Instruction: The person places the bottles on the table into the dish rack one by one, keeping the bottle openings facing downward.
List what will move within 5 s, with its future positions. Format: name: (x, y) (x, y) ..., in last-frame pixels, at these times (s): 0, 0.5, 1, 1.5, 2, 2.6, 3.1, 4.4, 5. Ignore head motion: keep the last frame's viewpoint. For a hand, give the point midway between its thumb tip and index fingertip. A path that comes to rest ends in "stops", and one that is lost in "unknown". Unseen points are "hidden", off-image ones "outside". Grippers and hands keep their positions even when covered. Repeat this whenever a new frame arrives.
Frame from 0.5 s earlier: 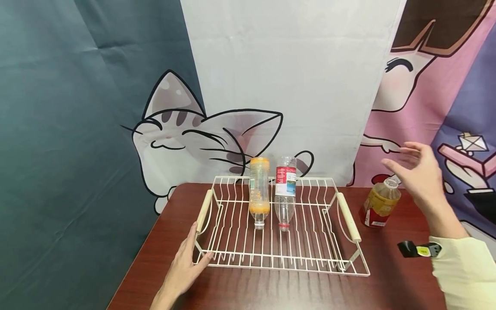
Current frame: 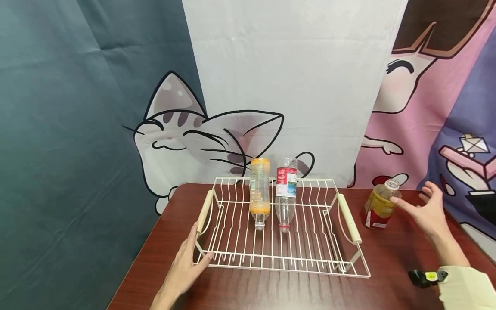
plastic bottle with yellow and red label: (381, 205) (382, 205) (383, 204) (386, 203) (387, 190) (365, 172) (341, 171) (271, 211) (265, 216)
left hand: (202, 238) (203, 238) (203, 238) (203, 238) (203, 238) (203, 238) (203, 238) (256, 211) (259, 212)
right hand: (413, 190) (392, 202) (388, 200) (391, 199) (393, 185) (366, 164) (335, 163) (269, 212) (263, 217)

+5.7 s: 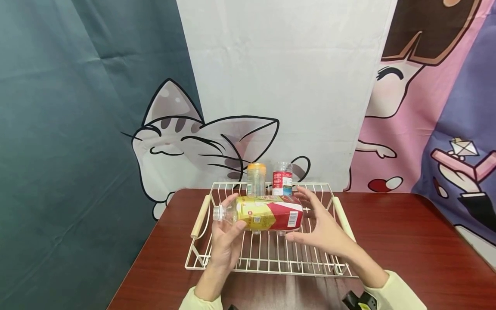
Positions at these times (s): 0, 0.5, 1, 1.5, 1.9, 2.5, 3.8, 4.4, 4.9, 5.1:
plastic bottle with yellow and red label: (263, 214) (262, 212) (267, 213) (268, 214) (285, 205) (343, 160) (314, 197) (313, 203) stops
left hand: (241, 209) (237, 207) (241, 210) (243, 212) (237, 214) (201, 230) (201, 244) stops
right hand: (290, 211) (289, 212) (285, 213) (288, 211) (306, 198) (365, 149) (314, 178) (311, 185) stops

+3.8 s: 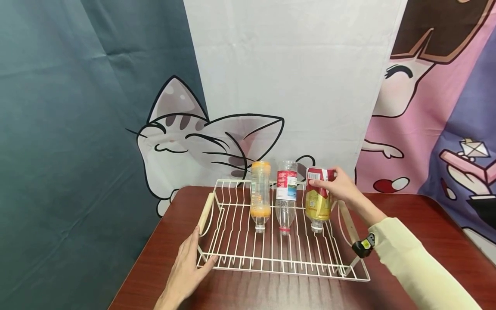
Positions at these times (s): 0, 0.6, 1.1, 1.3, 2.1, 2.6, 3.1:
right hand: (319, 178) (316, 184) (316, 180) (315, 180) (317, 180) (323, 175) (337, 171)

